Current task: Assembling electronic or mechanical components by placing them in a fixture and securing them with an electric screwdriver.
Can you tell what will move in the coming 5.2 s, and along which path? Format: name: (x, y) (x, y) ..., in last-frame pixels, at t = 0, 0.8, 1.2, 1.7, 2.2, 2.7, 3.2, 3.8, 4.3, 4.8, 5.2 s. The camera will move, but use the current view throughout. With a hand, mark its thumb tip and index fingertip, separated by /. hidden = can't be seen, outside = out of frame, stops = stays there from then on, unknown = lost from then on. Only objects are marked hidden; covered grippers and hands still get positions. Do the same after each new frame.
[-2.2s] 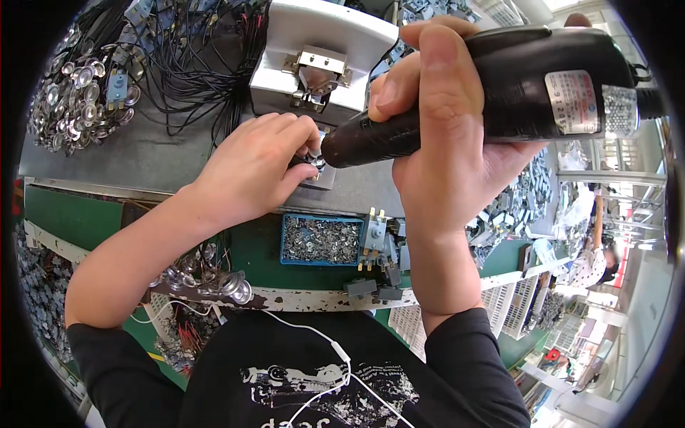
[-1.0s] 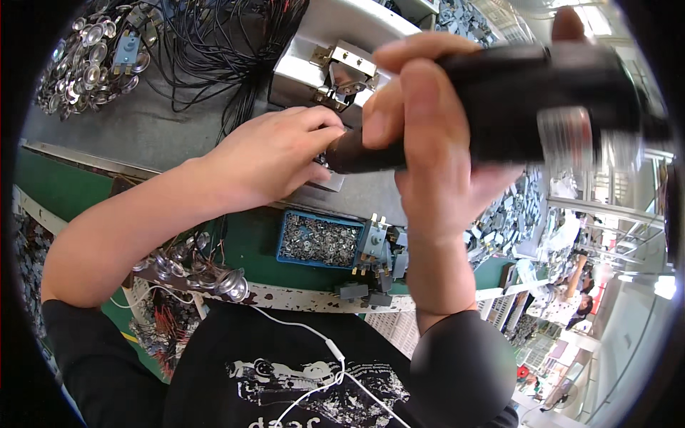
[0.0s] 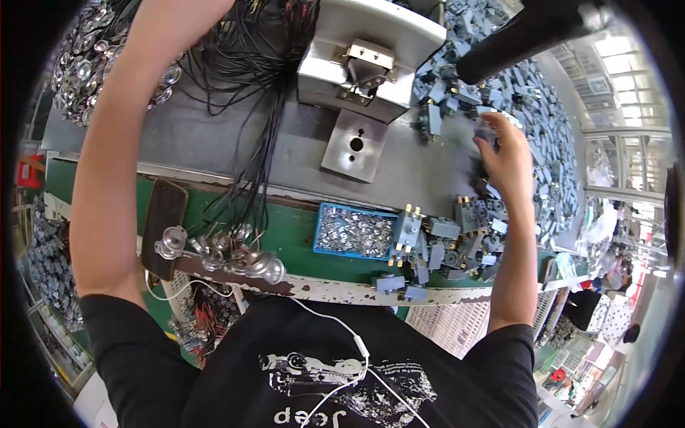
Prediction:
grey switch housing: hidden (365, 168) (381, 161) (365, 154) (365, 143) stops
round metal capsule with black lead: hidden (267, 263) (286, 275) (286, 279) (331, 278) (340, 271) (379, 231) (419, 187) (405, 163) (397, 188) (362, 198)
left hand: outside (289, 188)/(267, 185) (280, 177)/(285, 162) (292, 215)/(295, 196) (307, 202)/(311, 180) (318, 196)/(313, 174) (335, 174)/(329, 157) (337, 178)/(351, 165) (339, 179)/(344, 169) (333, 175)/(352, 174) (323, 213)/(341, 220)
right hand: (480, 142)/(484, 112) (355, 198)/(367, 132) (371, 183)/(379, 137) (358, 163)/(355, 139) (359, 161)/(374, 133) (356, 156)/(372, 133) (366, 232)/(367, 181) (396, 195)/(405, 156) (418, 157)/(402, 134) (391, 206)/(384, 164) (362, 209)/(348, 189)

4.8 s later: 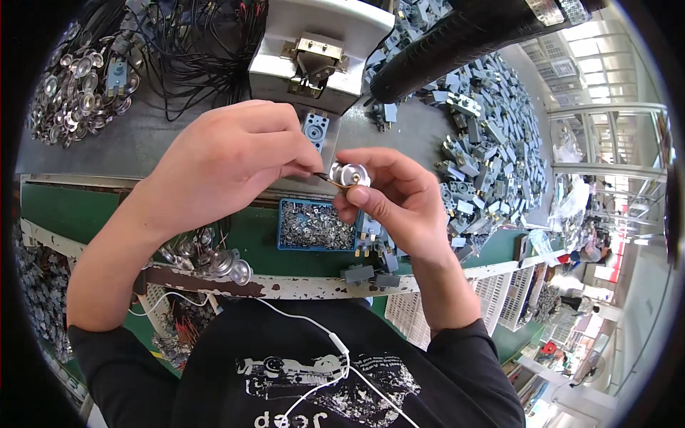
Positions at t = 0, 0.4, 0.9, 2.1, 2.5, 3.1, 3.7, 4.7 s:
black electric screwdriver: (471, 32) (471, 32) (471, 32) outside outside outside (469, 33) (432, 27)
round metal capsule with black lead: (352, 177) (319, 190) (318, 139) stops
left hand: (287, 170)/(306, 167) (281, 209)/(299, 214) (296, 150)/(300, 135) (303, 157)/(302, 138) stops
right hand: (347, 195)/(338, 154) (320, 201)/(304, 183) (422, 133)/(419, 109) outside outside unknown

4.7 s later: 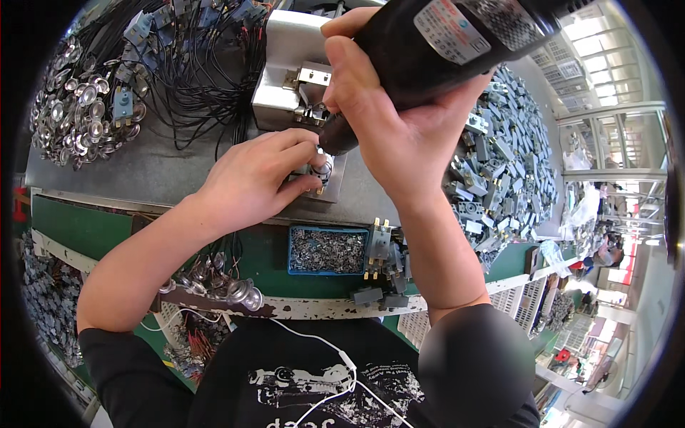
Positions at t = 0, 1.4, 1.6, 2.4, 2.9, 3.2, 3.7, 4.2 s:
black electric screwdriver: (428, 56) (478, 50) (481, 47) (355, 10) (499, 111) (490, 111) (481, 115) (483, 121)
left hand: (312, 185)/(311, 163) (311, 214)/(325, 207) (300, 187)/(308, 182) (306, 186)/(309, 178) (312, 184)/(312, 168) (312, 184)/(315, 161) (312, 185)/(320, 157) (312, 187)/(320, 156)
right hand: (315, 50)/(356, 10) (332, 12)/outside (365, 4)/outside outside (411, 62)/(522, 27) (438, 78)/(546, 44) (407, 82)/(543, 37) (403, 84)/(501, 48)

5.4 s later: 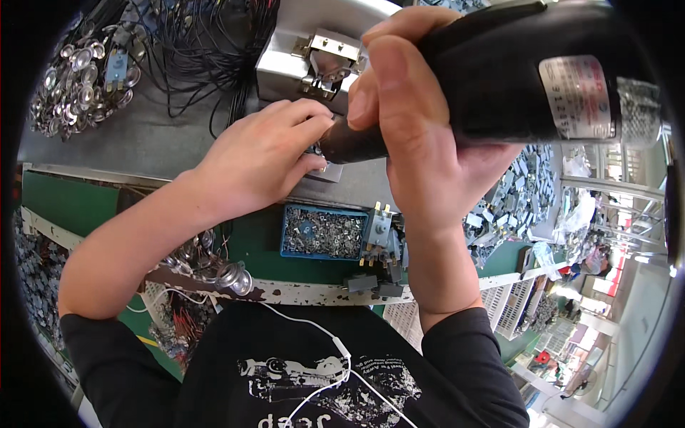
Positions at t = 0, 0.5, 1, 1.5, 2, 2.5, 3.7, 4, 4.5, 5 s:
black electric screwdriver: (492, 86) (501, 86) (473, 46) stops
grey switch housing: (317, 151) (326, 158) outside hidden hidden hidden hidden hidden hidden hidden
grey switch housing: hidden hidden (478, 121) (365, 127) (337, 132) (332, 137) (324, 142) stops
round metal capsule with black lead: hidden hidden hidden hidden (238, 109) (330, 240) (346, 192) (352, 193) (303, 209) (327, 137)
left hand: (311, 162)/(322, 127) (317, 174)/(337, 144) (188, 1)/outside (198, 208)/(210, 200) (178, 195)/(191, 177) (244, 240)/(273, 231) (282, 194)/(300, 187) (291, 187)/(314, 186) (282, 227)/(294, 214) (303, 161)/(315, 135)
right hand: (421, 50)/(473, 10) (466, 34)/outside (474, 124)/(480, 100) (356, 155)/(369, 101) (329, 151)/(340, 114) (327, 197)/(286, 164) (339, 207)/(325, 181) (345, 206)/(332, 166) (318, 228)/(309, 192) (406, 160)/(411, 122)

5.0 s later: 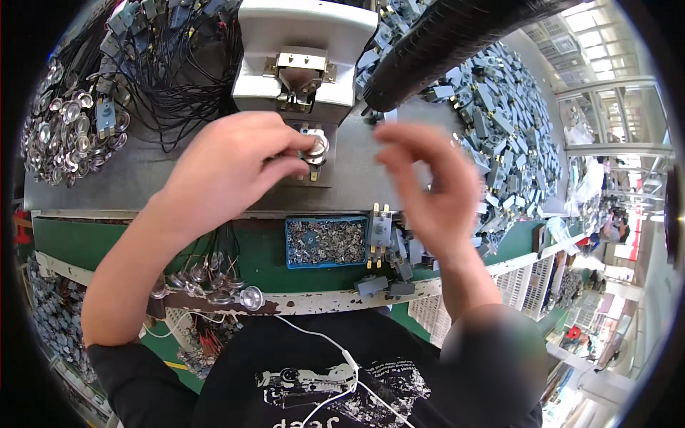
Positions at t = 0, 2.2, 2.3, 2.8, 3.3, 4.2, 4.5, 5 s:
black electric screwdriver: (455, 30) (452, 25) (445, 24) (443, 27) (437, 31) outside outside (435, 15)
left hand: (295, 174)/(303, 147) (312, 173)/(304, 154) (310, 173)/(302, 154) (307, 174)/(297, 156) stops
right hand: (394, 159)/(391, 120) outside outside outside (309, 18)/outside unknown

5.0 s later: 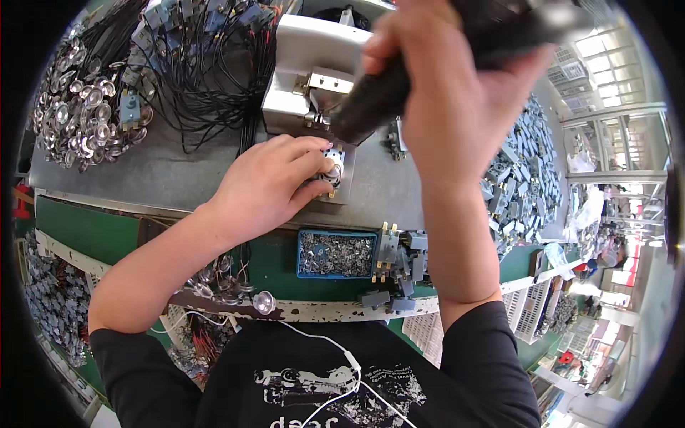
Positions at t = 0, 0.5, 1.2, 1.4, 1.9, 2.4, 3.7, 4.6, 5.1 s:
black electric screwdriver: (455, 53) (479, 66) (437, 64) (406, 59) (420, 72) (423, 51) (444, 71) (481, 56) (413, 8)
left hand: (320, 189)/(317, 170) (322, 187)/(318, 167) (324, 187)/(319, 167) (325, 189)/(321, 168) (323, 189)/(320, 170) (323, 190)/(320, 168) (323, 189)/(321, 169) (316, 266)/(321, 260) (317, 270)/(320, 265)
right hand: outside (415, 36)/(475, 16) (337, 49)/(368, 22) (328, 49)/(341, 25) (336, 32)/outside (322, 24)/outside (340, 66)/(355, 38) (386, 22)/outside outside

